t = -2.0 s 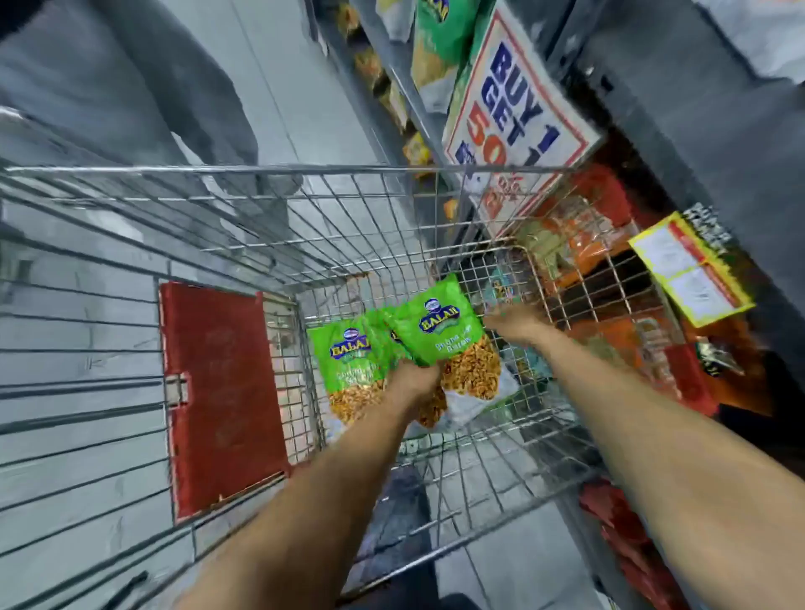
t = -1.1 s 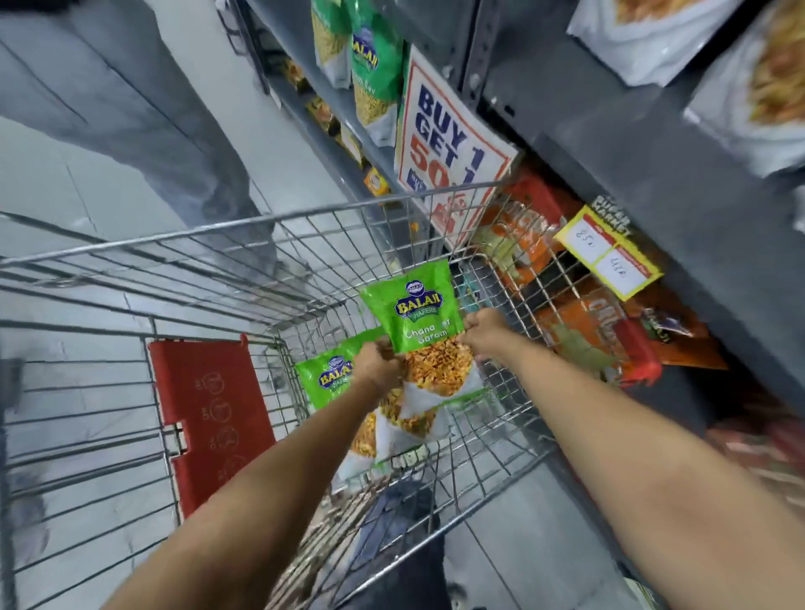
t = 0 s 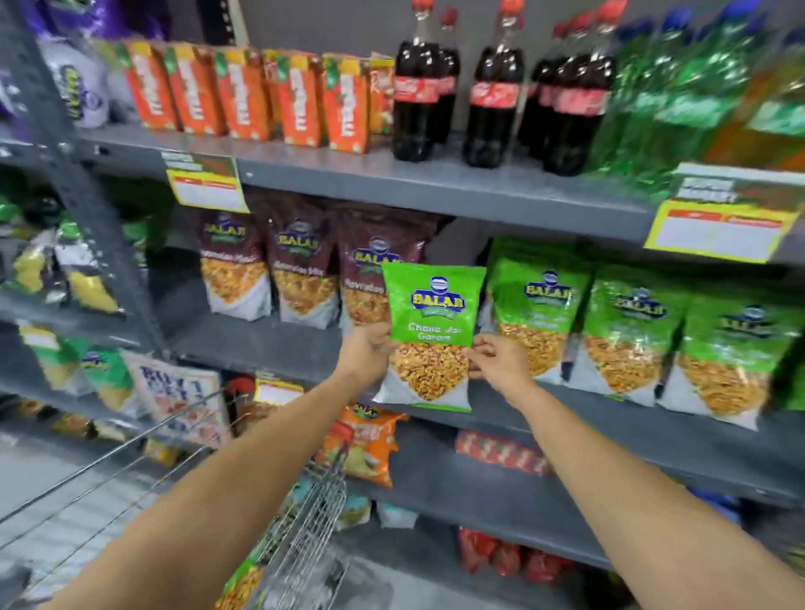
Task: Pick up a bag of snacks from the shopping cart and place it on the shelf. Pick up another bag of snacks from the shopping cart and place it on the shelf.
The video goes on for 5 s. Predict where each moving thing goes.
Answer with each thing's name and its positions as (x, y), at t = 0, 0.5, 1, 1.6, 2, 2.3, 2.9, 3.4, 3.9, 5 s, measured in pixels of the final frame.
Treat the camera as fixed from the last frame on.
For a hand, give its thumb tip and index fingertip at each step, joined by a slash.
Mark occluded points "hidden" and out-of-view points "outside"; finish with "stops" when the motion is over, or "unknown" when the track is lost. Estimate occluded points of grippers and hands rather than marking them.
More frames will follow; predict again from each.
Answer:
green Balaji Chana Jor Garam snack bag: (430, 336) (492, 335) (484, 330) (488, 320) stops
green Balaji Chana Jor Garam snack bag: (245, 579) (245, 579) (245, 579) (245, 579) (214, 586) (220, 595) (188, 528) (251, 426) (499, 369) (577, 363)
left hand: (394, 345)/(401, 336) (456, 341)/(458, 341) (405, 356)/(392, 331) (185, 546)/(143, 531) (201, 588)/outside outside (164, 559)/(150, 546) (224, 446)/(220, 426) (448, 368)/(445, 351) (472, 359)/(463, 344)
right hand: (466, 355)/(471, 348) (525, 353)/(529, 348) (457, 326)/(479, 302) (210, 484)/(211, 456) (231, 545)/(238, 536) (243, 558)/(251, 552) (229, 504)/(236, 496) (300, 410)/(304, 407) (528, 365)/(532, 366) (568, 348)/(592, 328)

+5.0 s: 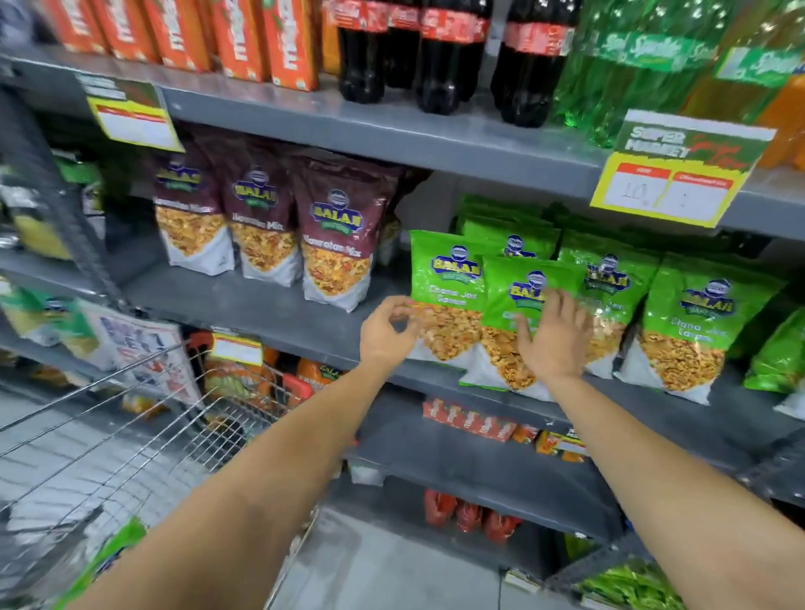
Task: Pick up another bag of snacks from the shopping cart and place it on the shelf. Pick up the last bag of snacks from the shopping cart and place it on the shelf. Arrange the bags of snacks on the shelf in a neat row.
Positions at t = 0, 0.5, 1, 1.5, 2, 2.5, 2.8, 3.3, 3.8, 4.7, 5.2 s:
green Balaji Chana Jor Garam snack bag: (107, 560) (107, 560) (107, 560) (130, 596) (122, 577) (128, 443) (185, 383) (422, 338) (598, 338) (599, 362) (652, 351)
left hand: (424, 321)/(416, 306) (145, 463)/(103, 419) (104, 560)/(42, 567) outside (105, 602)/outside (104, 478)/(109, 476) (159, 396)/(153, 401) (398, 339)/(383, 346) (575, 328)/(555, 340) (591, 356)/(556, 346) (651, 356)/(601, 319)
right hand: (521, 315)/(548, 296) (198, 393)/(190, 357) (141, 503)/(137, 473) (143, 565)/(160, 550) (147, 553)/(154, 545) (175, 425)/(180, 422) (230, 366)/(228, 367) (458, 327)/(461, 325) (637, 326)/(640, 319) (615, 337)/(626, 341) (657, 342)/(665, 333)

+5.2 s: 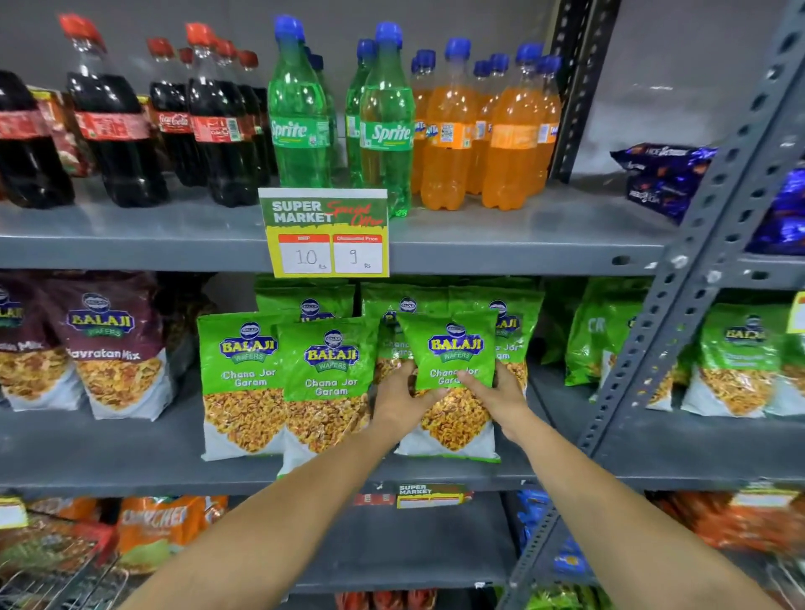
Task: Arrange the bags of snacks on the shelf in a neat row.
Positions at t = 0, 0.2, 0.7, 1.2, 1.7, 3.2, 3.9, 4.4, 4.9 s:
green Balaji Chana Jor Garam snack bag: (323, 392) (323, 392) (323, 392) (323, 392) (323, 392) (385, 376) (398, 372) stops
green Balaji Chana Jor Garam snack bag: (452, 385) (487, 364) (493, 379) (492, 374) (490, 372) (483, 371) stops
left hand: (449, 391)/(410, 362) (481, 371)/(450, 346) (492, 429)/(453, 384) (492, 427)/(451, 383) (490, 455)/(518, 436) (390, 429)/(340, 385) (405, 432)/(368, 401) (403, 434)/(363, 395) (396, 465)/(421, 451)
right hand: (454, 374)/(469, 361) (490, 357)/(500, 344) (489, 300)/(514, 300) (460, 308)/(465, 305) (529, 301)/(534, 297) (416, 310)/(420, 308) (425, 308)/(431, 305) (355, 310)/(363, 306) (436, 310)/(438, 307)

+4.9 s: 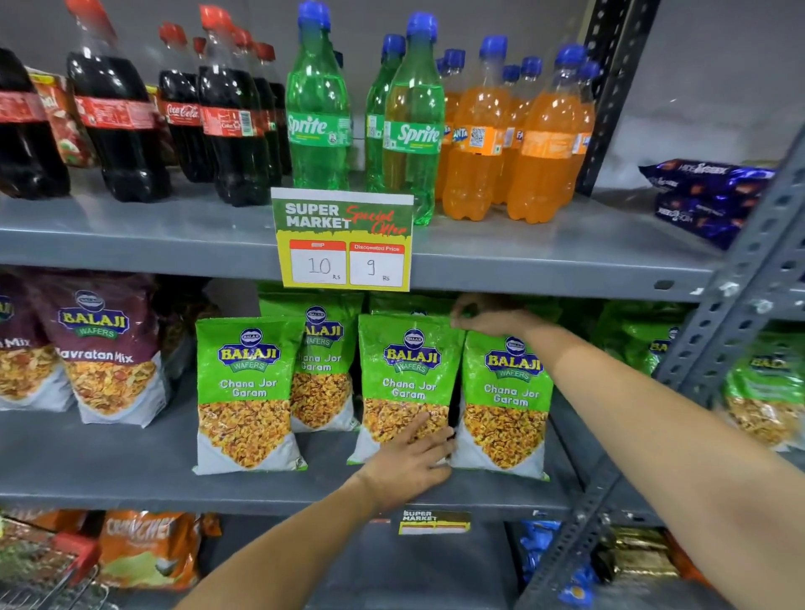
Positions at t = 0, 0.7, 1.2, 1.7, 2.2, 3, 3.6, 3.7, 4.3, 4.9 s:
green Balaji Chana Jor Garam snack bag: (248, 396) (248, 396) (239, 395) (244, 397) (240, 399) (261, 393) (299, 388) stops
green Balaji Chana Jor Garam snack bag: (405, 387) (388, 392) (257, 389) stops
left hand: (400, 488)/(428, 474) (377, 464)/(397, 424) (251, 452)/(200, 373) (251, 461)/(216, 384) (250, 472)/(216, 393) (263, 472)/(245, 426) (287, 466)/(277, 422) (290, 468)/(279, 424) (275, 470)/(268, 427) (277, 482)/(278, 412)
right hand: (450, 325)/(452, 321) (412, 313)/(418, 310) (294, 319)/(308, 328) (295, 340)/(315, 337) (298, 351)/(308, 346) (302, 328)/(316, 319) (361, 317)/(357, 319) (356, 313)/(355, 317) (264, 318)/(285, 311) (322, 308)/(332, 315)

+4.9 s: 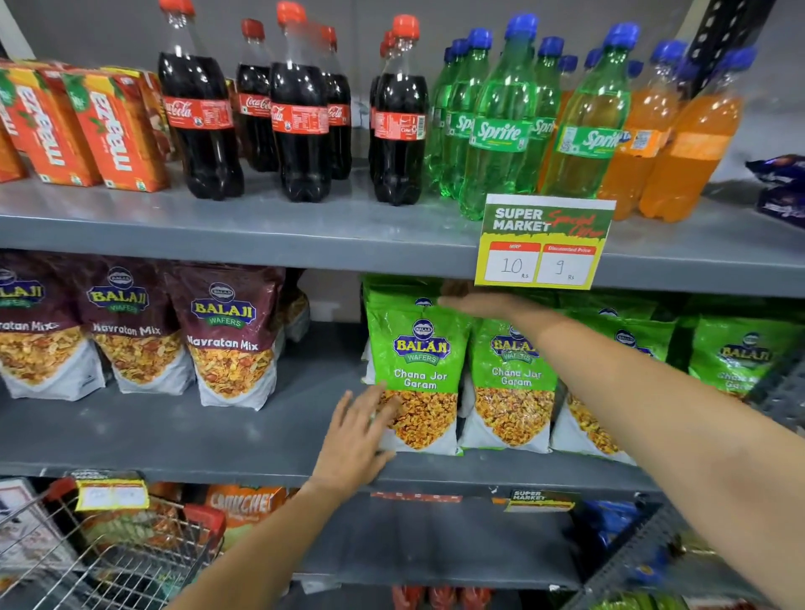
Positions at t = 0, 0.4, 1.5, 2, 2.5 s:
green Balaji Chana Jor Garam snack bag: (511, 384) (511, 384) (534, 381) (526, 379) (512, 379)
green Balaji Chana Jor Garam snack bag: (610, 384) (610, 384) (610, 384) (672, 395) (669, 394)
left hand: (396, 462)/(398, 398) (432, 459)/(454, 425) (482, 439)/(469, 425) (563, 454)/(540, 448) (574, 441)/(561, 435)
right hand: (435, 300)/(436, 307) (467, 306)/(465, 307) (501, 306)/(502, 311) (599, 315)/(599, 309) (595, 329)/(595, 325)

